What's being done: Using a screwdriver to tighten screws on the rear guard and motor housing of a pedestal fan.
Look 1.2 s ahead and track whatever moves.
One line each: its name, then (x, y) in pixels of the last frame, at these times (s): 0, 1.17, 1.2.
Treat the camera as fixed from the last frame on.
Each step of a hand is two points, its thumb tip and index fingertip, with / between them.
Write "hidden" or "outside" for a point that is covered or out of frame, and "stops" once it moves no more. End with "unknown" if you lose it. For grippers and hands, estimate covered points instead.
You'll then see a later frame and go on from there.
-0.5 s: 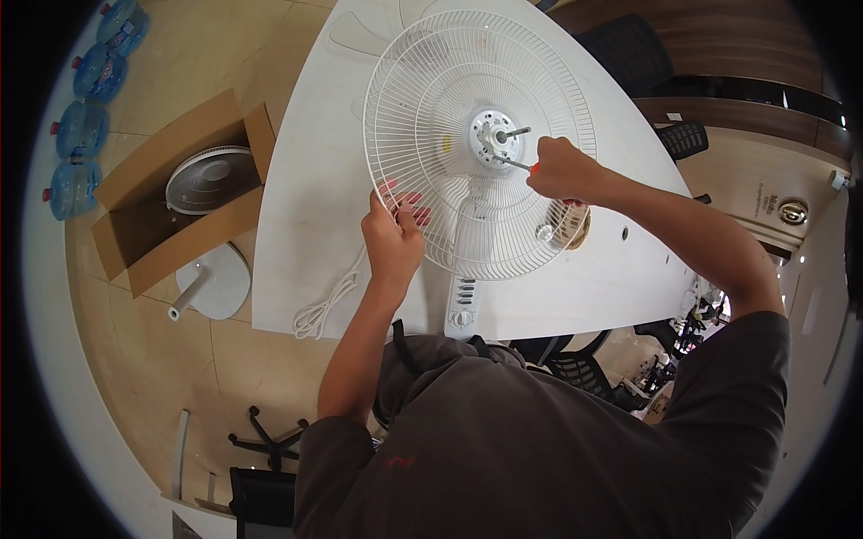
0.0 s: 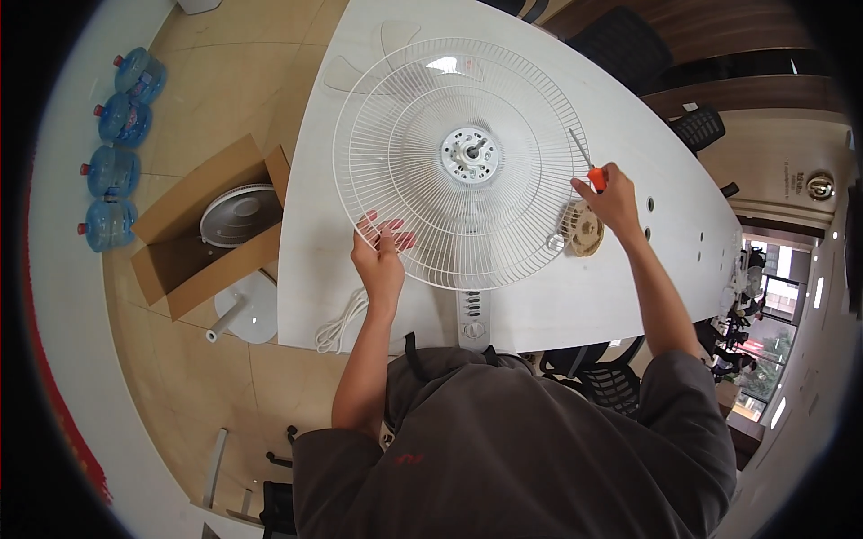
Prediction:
orange-handled screwdriver: (592, 167) (592, 200) (593, 201)
left hand: (385, 228)/(378, 212) (377, 241)/(363, 223) (377, 241)/(363, 222)
right hand: (571, 186)/(592, 182) (566, 207)/(574, 202) (566, 207)/(574, 203)

